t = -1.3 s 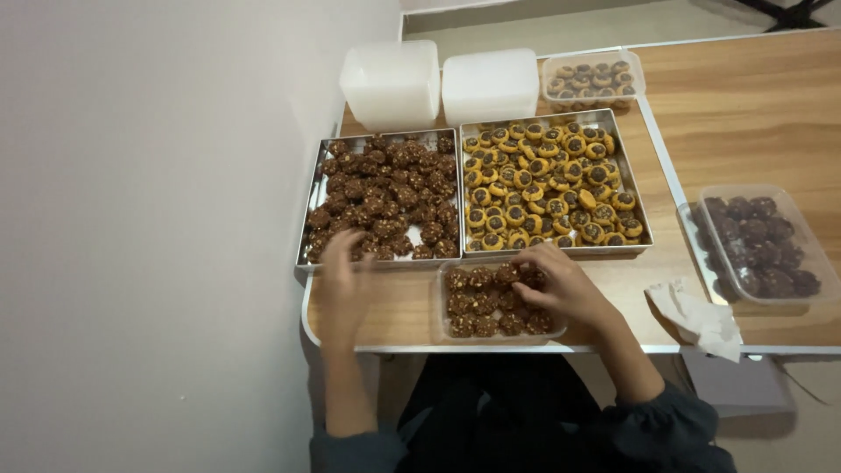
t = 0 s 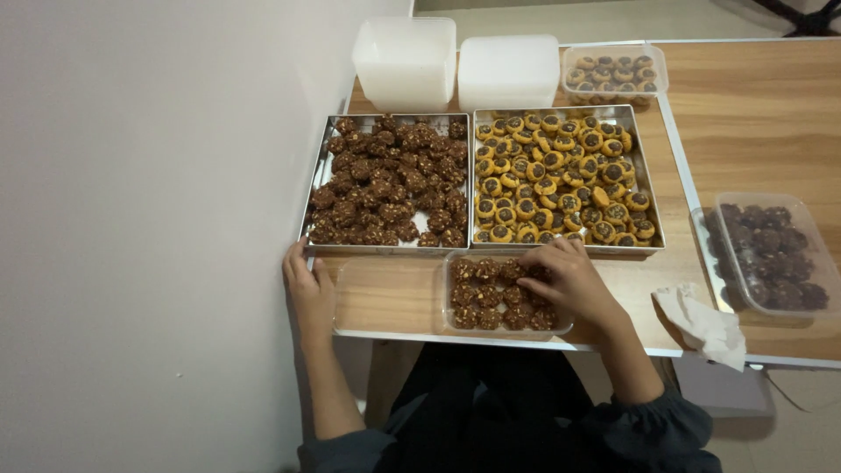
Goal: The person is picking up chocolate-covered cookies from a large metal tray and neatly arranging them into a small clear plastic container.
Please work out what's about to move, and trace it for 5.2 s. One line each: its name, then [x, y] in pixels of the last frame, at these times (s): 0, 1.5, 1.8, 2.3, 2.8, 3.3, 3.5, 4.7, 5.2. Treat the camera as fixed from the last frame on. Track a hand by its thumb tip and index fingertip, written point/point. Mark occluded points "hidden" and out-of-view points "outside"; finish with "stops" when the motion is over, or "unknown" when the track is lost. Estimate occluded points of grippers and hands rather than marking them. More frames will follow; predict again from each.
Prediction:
chocolate nut cookie: [536, 273] [509, 271] stops
chocolate nut cookie: hidden hidden hidden [453, 208] [455, 213] [455, 207] [456, 206] [552, 267] [538, 273]
right hand: [520, 283]/[520, 264] [463, 215]/[453, 207] [461, 232]/[459, 216] [456, 227]/[457, 217] [456, 227]/[455, 214] [455, 223]/[458, 217] [453, 220]/[456, 214] [551, 265]/[552, 260] [546, 267]/[541, 262]

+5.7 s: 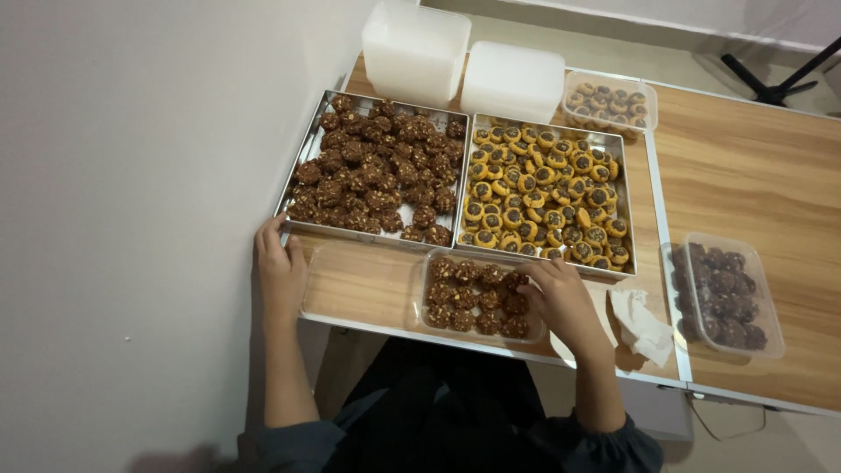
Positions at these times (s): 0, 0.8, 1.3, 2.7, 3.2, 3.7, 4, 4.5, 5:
right hand: [520, 290]/[515, 273] [514, 292]/[519, 271] [513, 292]/[519, 272] [492, 289]/[498, 266] [493, 288]/[500, 265] [493, 287]/[499, 267] [493, 289]/[501, 266] [565, 284]/[571, 274] [552, 287]/[562, 272]

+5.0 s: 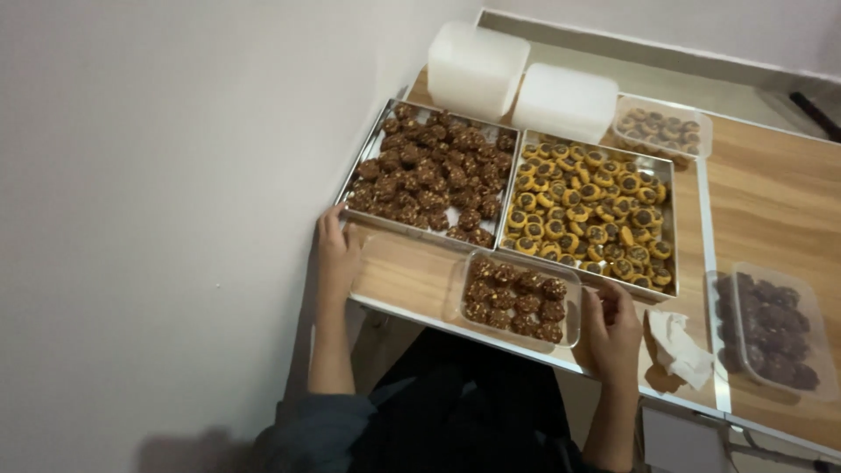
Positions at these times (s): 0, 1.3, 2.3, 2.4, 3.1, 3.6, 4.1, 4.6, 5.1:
chocolate nut cookie: hidden [358, 187] [392, 210] [405, 219] [477, 271] stops
left hand: [351, 227]/[343, 205] [352, 199]/[352, 192] [411, 219]/[403, 213] [428, 237]/[420, 230] [477, 292]/[469, 282] [474, 295]/[471, 282] [483, 303]/[466, 282] stops

